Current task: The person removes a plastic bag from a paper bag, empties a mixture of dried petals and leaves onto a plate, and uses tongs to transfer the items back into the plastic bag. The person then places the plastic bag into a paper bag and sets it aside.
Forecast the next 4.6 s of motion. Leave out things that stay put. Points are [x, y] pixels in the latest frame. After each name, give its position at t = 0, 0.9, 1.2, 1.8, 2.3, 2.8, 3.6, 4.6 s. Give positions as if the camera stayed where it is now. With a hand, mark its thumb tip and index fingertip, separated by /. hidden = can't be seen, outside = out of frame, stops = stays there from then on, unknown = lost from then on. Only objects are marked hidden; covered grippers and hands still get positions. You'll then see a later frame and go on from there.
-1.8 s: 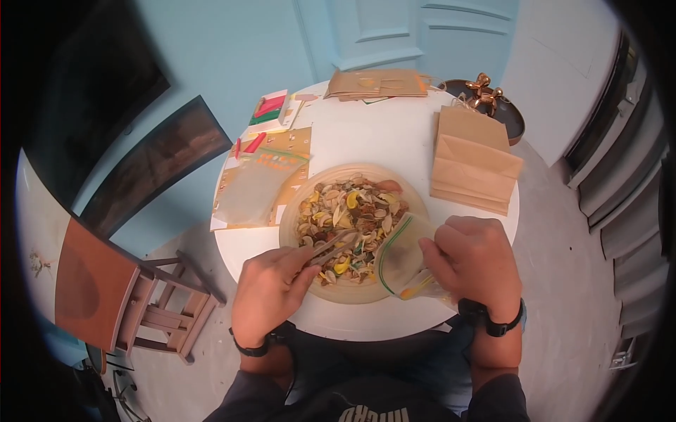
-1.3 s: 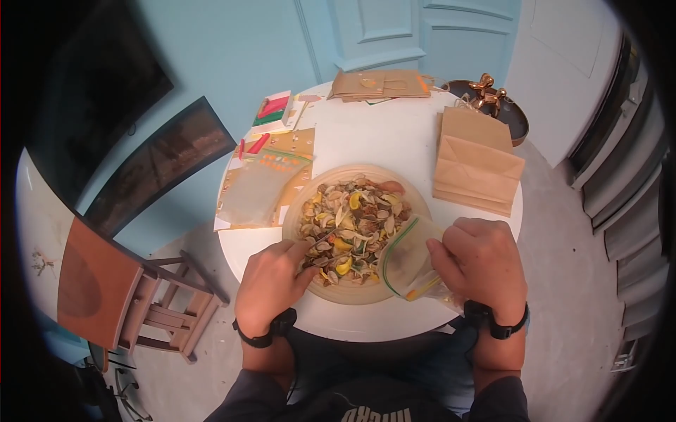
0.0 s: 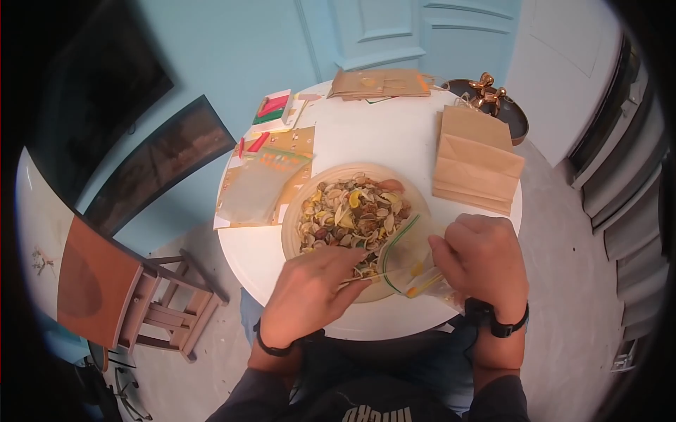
metal tongs: [364, 270] [316, 260] [326, 250] [322, 272] [335, 268] [336, 257] [341, 256] [349, 260]
clear zip bag with green seal: [419, 264] [415, 261] [415, 262] [424, 258] [420, 258] [421, 258] [457, 242] [444, 246]
left hand: [363, 282]/[361, 257] [309, 275]/[306, 267] [318, 271]/[315, 252] [328, 286]/[324, 262] [336, 284]/[329, 270] [323, 275]/[318, 269] [348, 272]/[340, 247] [350, 277]/[339, 268]
right hand: [435, 241]/[459, 253] [434, 241]/[457, 253] [430, 243]/[453, 254] [445, 237]/[468, 250] [443, 237]/[466, 252] [441, 239]/[465, 250] [488, 217]/[507, 237] [468, 224]/[489, 242]

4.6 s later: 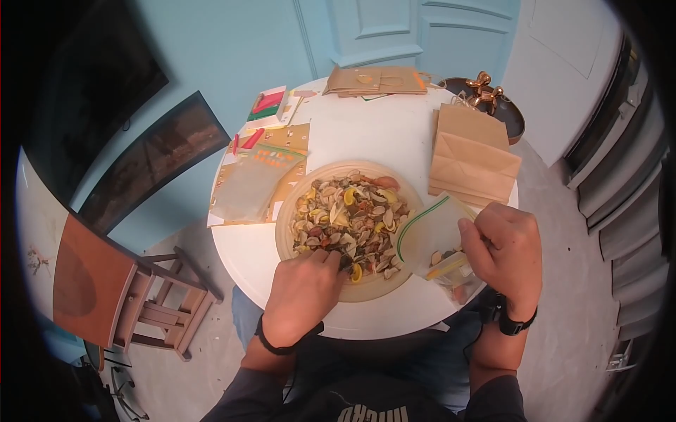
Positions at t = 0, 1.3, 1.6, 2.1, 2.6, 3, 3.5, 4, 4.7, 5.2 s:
metal tongs: [343, 258] [339, 276] [338, 266] [358, 258] [341, 242] [343, 243] [353, 243] [362, 244] stops
clear zip bag with green seal: [440, 246] [453, 242] [450, 245] [442, 245] [436, 247] [451, 244] [467, 235] [459, 238] [451, 245] [446, 249]
left hand: [344, 275]/[333, 267] [348, 294]/[341, 272] [344, 285]/[334, 269] [348, 275]/[337, 271] [333, 268]/[327, 251] [352, 263]/[341, 238] [376, 269]/[365, 256] [367, 271]/[357, 261] [349, 263]/[343, 247] [359, 266]/[351, 238]
right hand: [465, 224]/[486, 242] [482, 216]/[498, 235] [478, 220]/[495, 239] [470, 220]/[488, 240] [456, 224]/[474, 240] [482, 214]/[498, 230] [503, 208]/[515, 229] [490, 213]/[505, 233] [476, 221]/[492, 240] [470, 227]/[489, 245]

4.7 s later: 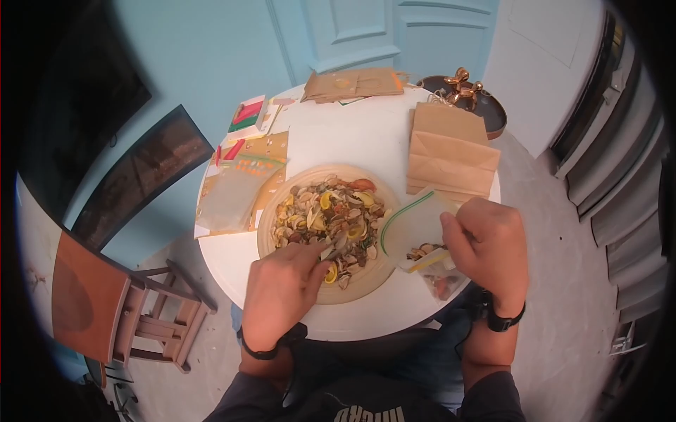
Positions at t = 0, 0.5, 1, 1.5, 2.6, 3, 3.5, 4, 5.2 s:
metal tongs: [334, 247] [338, 246] [323, 269] [325, 258] [297, 271] [298, 263] [311, 259] [309, 254] [291, 266]
clear zip bag with green seal: [423, 243] [418, 247] [418, 244] [411, 247] [413, 250] [409, 251] [411, 251] [405, 254] [401, 254]
left hand: [325, 266]/[318, 250] [335, 268]/[325, 241] [326, 283]/[317, 272] [314, 273]/[309, 258] [297, 282]/[284, 270] [303, 280]/[289, 265] [305, 274]/[296, 271] [295, 275]/[290, 270] [287, 281]/[276, 272]
right hand: [446, 218]/[465, 235] [441, 224]/[462, 241] [446, 220]/[466, 239] [430, 226]/[451, 242] [440, 222]/[461, 239] [433, 226]/[453, 241] [434, 228]/[453, 243] [422, 232]/[444, 245] [422, 230]/[443, 244]

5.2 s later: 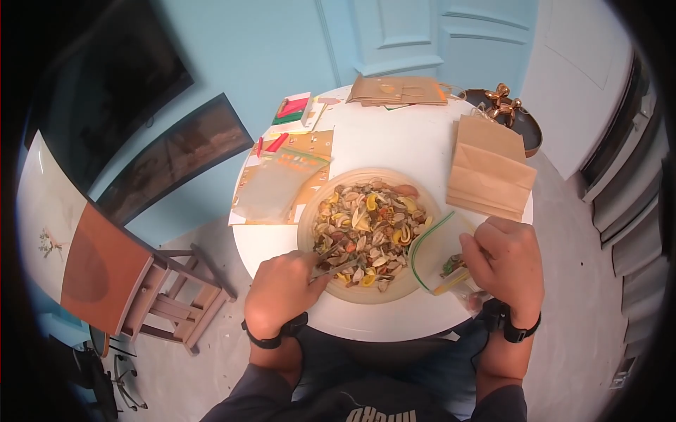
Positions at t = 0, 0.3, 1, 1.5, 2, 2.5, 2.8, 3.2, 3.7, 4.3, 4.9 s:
metal tongs: [332, 263] [324, 265] [337, 257] [363, 249] [321, 250] [313, 271] [316, 269] [318, 266] [351, 246] [352, 290] [349, 276]
left hand: [326, 277]/[315, 267] [330, 278]/[317, 269] [328, 269]/[321, 265] [356, 270]/[350, 257] [317, 270]/[307, 253] [304, 285]/[292, 280] [312, 282]/[304, 275] [308, 277]/[302, 273] [342, 266]/[335, 252] [356, 304]/[350, 281] [347, 287]/[337, 276]

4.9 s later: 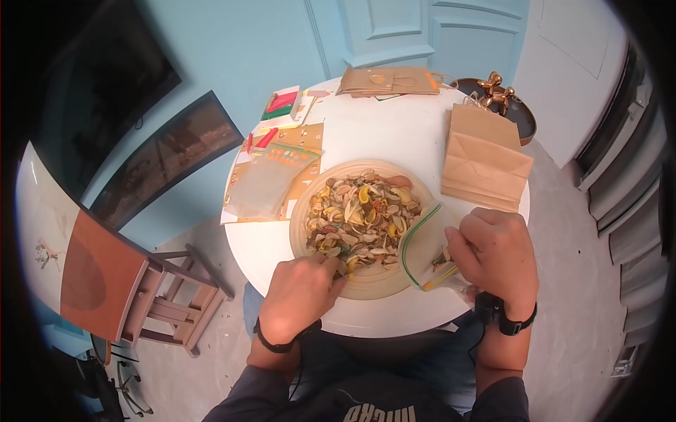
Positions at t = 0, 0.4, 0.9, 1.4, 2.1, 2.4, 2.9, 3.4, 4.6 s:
metal tongs: [343, 271] [347, 264] [349, 246] [349, 266] [350, 261] [353, 257] [358, 258] [342, 246] [358, 250]
clear zip bag with green seal: [435, 253] [437, 253] [439, 253] [448, 256] [448, 252] [448, 252] [447, 251] [443, 253] [451, 251]
left hand: [342, 283]/[331, 272] [338, 278]/[329, 275] [338, 266]/[330, 258] [356, 279]/[349, 258] [352, 276]/[341, 260] [352, 274]/[340, 265] [350, 268]/[341, 266] [339, 260]/[330, 252] [360, 261]/[349, 251]
right hand: [451, 232]/[472, 246] [452, 232]/[473, 247] [456, 234]/[474, 246] [469, 230]/[487, 244] [474, 228]/[491, 245] [472, 229]/[491, 245] [470, 229]/[488, 245] [459, 233]/[479, 246] [478, 227]/[494, 245]

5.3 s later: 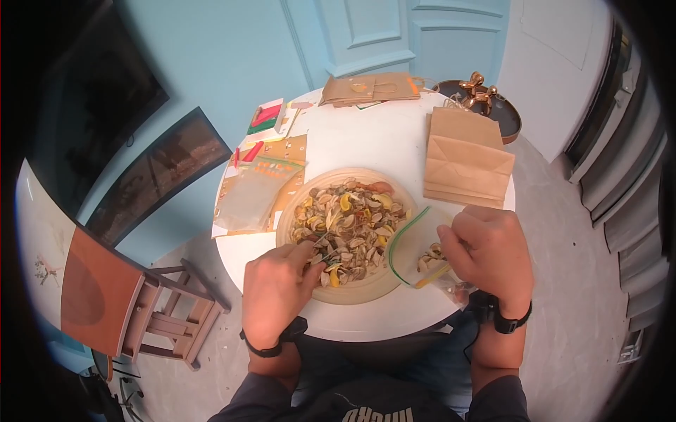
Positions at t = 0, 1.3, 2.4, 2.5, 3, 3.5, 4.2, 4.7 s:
metal tongs: [320, 249] [358, 257] [344, 260] [345, 263] [376, 257] [307, 239] [282, 263] [297, 266]
clear zip bag with green seal: [425, 253] [451, 241] [441, 243] [439, 243] [427, 247] [457, 230] [441, 239] [435, 240]
left hand: [321, 269]/[311, 250] [359, 271]/[347, 260] [345, 273]/[335, 271] [343, 274]/[333, 270] [370, 276]/[363, 253] [308, 265]/[296, 245] [284, 282]/[273, 275] [289, 281]/[282, 271]
right hand: [445, 232]/[465, 244] [482, 213]/[498, 230] [468, 216]/[483, 231] [465, 216]/[481, 233] [444, 224]/[463, 239] [494, 210]/[508, 227] [467, 212]/[483, 224] [458, 215]/[477, 226]

